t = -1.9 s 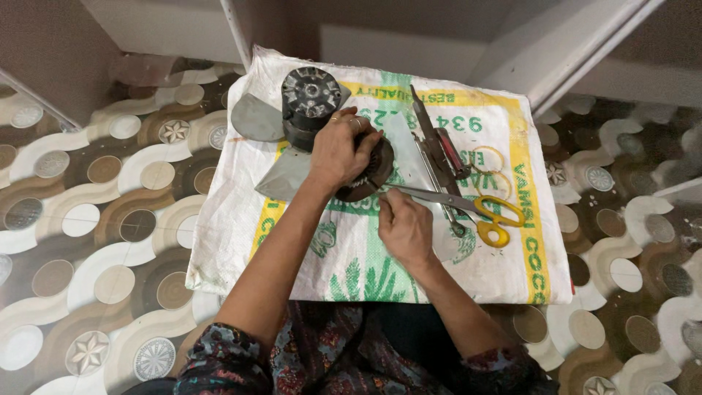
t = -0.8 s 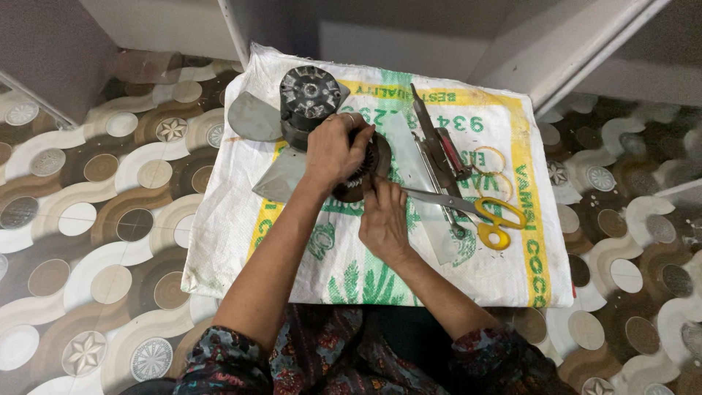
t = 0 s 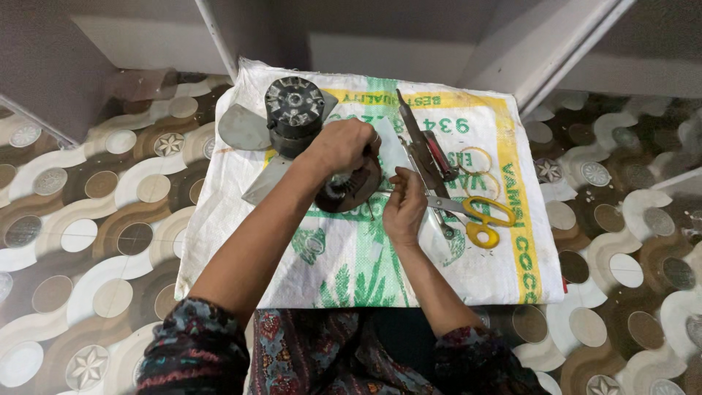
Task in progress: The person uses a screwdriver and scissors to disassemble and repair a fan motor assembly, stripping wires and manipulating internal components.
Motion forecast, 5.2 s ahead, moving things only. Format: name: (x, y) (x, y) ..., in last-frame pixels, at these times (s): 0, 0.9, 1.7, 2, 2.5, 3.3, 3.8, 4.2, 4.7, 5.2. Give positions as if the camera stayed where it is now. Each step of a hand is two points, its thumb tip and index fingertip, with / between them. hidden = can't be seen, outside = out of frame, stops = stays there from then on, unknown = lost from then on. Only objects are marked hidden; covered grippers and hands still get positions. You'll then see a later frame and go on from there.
round metal motor stator housing: (347, 178) (342, 168) (337, 159) stops
small translucent insulation piece: (393, 187) (381, 190) (390, 175) (381, 179) (377, 181) (382, 178) (381, 185) stops
left hand: (368, 159)/(374, 150) (368, 150)/(363, 139) (381, 168)/(387, 144) (374, 179)/(372, 171) (371, 179)/(373, 181) (375, 176)/(379, 180) (382, 185)/(378, 189) (386, 185)/(376, 190) (374, 184)/(369, 189) (378, 193)/(368, 185)
right hand: (401, 188)/(397, 169) (391, 189)/(385, 178) (385, 175)/(389, 172) (380, 183)/(382, 183) (379, 184)/(377, 181) (384, 181)/(382, 177) (382, 187)/(384, 180) (381, 188)/(385, 182) (389, 185)/(382, 180) (385, 185)/(385, 185)

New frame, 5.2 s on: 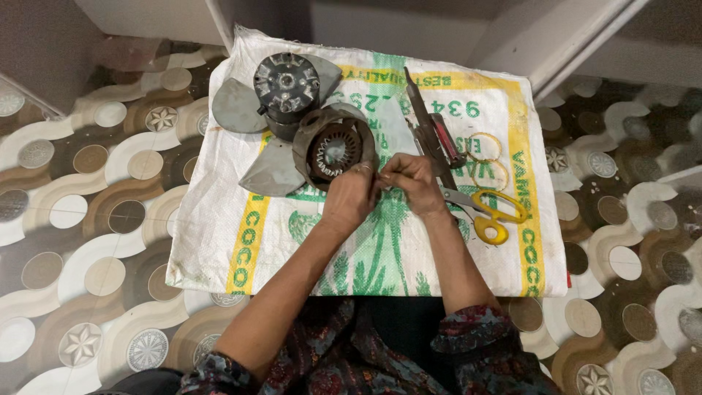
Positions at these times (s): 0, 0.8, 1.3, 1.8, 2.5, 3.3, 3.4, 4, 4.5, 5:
left hand: (377, 184)/(367, 175) (379, 161)/(382, 166) (376, 167)/(376, 170) (374, 166)/(372, 162) (379, 162)/(373, 163) (376, 167)/(372, 163) (376, 166)/(371, 163) (384, 160)/(376, 166) (375, 165)/(377, 163) (376, 197)/(376, 190)
right hand: (384, 175)/(384, 176) (393, 167)/(389, 166) (387, 174)/(388, 175) (379, 175)/(380, 175) (382, 175)/(376, 171) (381, 178)/(381, 178) (381, 180)/(381, 180) (387, 175)/(387, 173) (386, 175)/(387, 173) (404, 186)/(408, 177)

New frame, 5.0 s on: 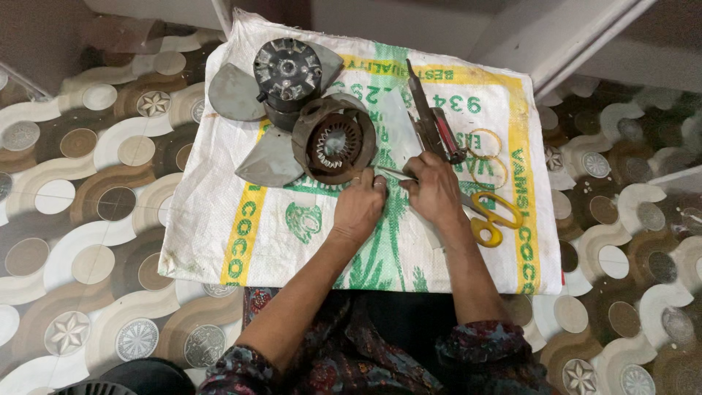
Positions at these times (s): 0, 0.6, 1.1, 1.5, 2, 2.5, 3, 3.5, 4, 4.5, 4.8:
yellow-handled scissors: (462, 197) (466, 188) (462, 183) (461, 182) (461, 179) (460, 182) (460, 186) (458, 194) (460, 182) stops
left hand: (376, 193)/(376, 185) (365, 211)/(364, 193) (362, 208)/(372, 188) (369, 215)/(373, 197) (370, 215)/(372, 207) (373, 217)/(372, 210) (374, 217)/(372, 210) (375, 213)/(374, 201) (372, 207)/(373, 196) (371, 205)/(370, 169) (370, 206)/(371, 176)
right hand: (405, 182)/(409, 174) (408, 182)/(401, 178) (398, 182)/(397, 180) (397, 181)/(400, 183) (410, 182)/(400, 181) (397, 180)/(398, 182) (402, 181)/(398, 182) (399, 175)/(397, 174) (400, 183)/(400, 183) stops

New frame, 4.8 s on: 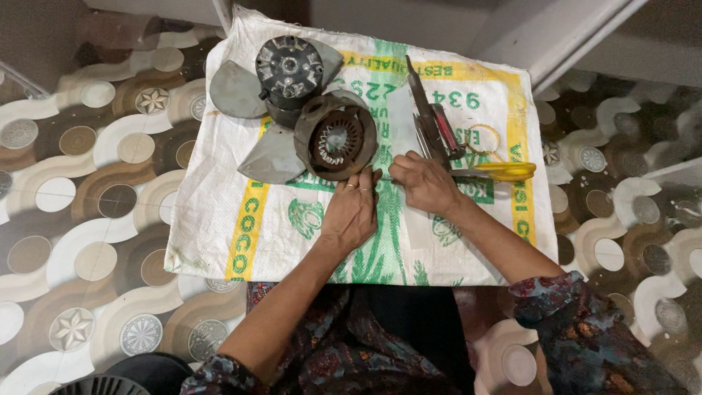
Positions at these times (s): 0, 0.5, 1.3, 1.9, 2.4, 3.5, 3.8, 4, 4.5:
yellow-handled scissors: (461, 172) (462, 178) (458, 189) stops
small translucent insulation piece: (383, 176) (383, 173) (378, 157) (374, 143) (371, 169) (375, 182) stops
left hand: (372, 196)/(373, 167) (361, 202)/(372, 158) (402, 193)/(412, 174) (373, 137)/(373, 135) (364, 163)/(367, 164) (372, 178)/(369, 178) stops
right hand: (403, 176)/(404, 178) (398, 198)/(404, 186) (380, 178)/(381, 162) (376, 146)/(380, 137) (377, 169)/(378, 164) (377, 179)/(378, 173) (377, 178)/(377, 172) stops

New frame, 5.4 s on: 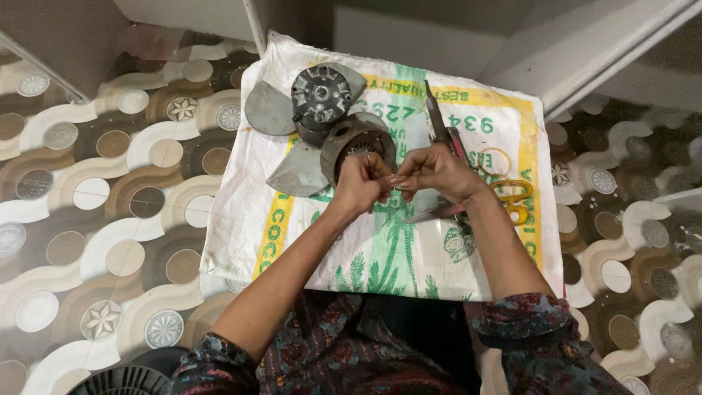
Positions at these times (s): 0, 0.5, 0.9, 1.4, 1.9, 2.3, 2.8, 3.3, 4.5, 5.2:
yellow-handled scissors: (462, 206) (462, 206) (462, 206) (462, 206) (462, 206) (462, 206) (462, 206) (462, 206) (462, 206) (473, 196)
small translucent insulation piece: (394, 184) (394, 178) (400, 168) (390, 179) (393, 184) (388, 183) (388, 184) (388, 182) (394, 196) (394, 196)
left hand: (398, 179)/(388, 183) (396, 184)/(388, 171) (397, 167)/(396, 158) (383, 170)/(381, 174) (385, 172)/(379, 178) (388, 172)/(387, 175) (382, 170)/(379, 177) (385, 169)/(383, 176) (390, 223)/(386, 203) (379, 228)/(386, 201)
right hand: (404, 187)/(399, 180) (402, 180)/(398, 175) (404, 161)/(404, 165) (394, 178)/(393, 178) (390, 183)/(391, 182) (392, 182)/(393, 181) (391, 178)/(392, 179) (392, 182)/(392, 183) (400, 194)/(407, 189) (416, 196)/(413, 195)

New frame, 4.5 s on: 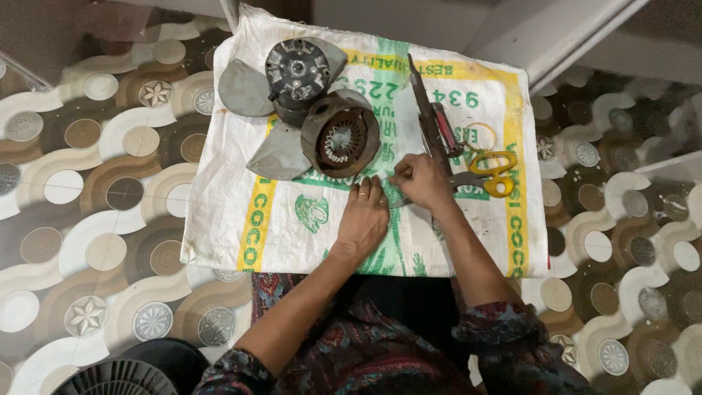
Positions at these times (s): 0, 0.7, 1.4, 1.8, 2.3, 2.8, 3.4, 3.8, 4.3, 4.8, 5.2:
yellow-handled scissors: (458, 180) (464, 181) (459, 179) (460, 178) (459, 180) (453, 188) (454, 183) (454, 184) (452, 194) (457, 189) (461, 186)
left hand: (380, 209)/(376, 189) (369, 215)/(375, 187) (372, 212)/(384, 186) (373, 211)/(382, 188) (375, 209)/(383, 191) (377, 209)/(379, 198) (381, 207)/(383, 187) (383, 208)/(382, 198) (381, 209)/(378, 200) (377, 207)/(376, 191) (378, 204)/(380, 173)
right hand: (389, 179)/(397, 174) (406, 180)/(402, 180) (404, 175)/(393, 172) (400, 177)/(394, 176) (400, 183)/(392, 179) (392, 184)/(389, 179) (397, 173)/(395, 175) (394, 176)/(392, 176) (392, 177)/(391, 174) (401, 172)/(394, 170) (406, 178)/(390, 173)

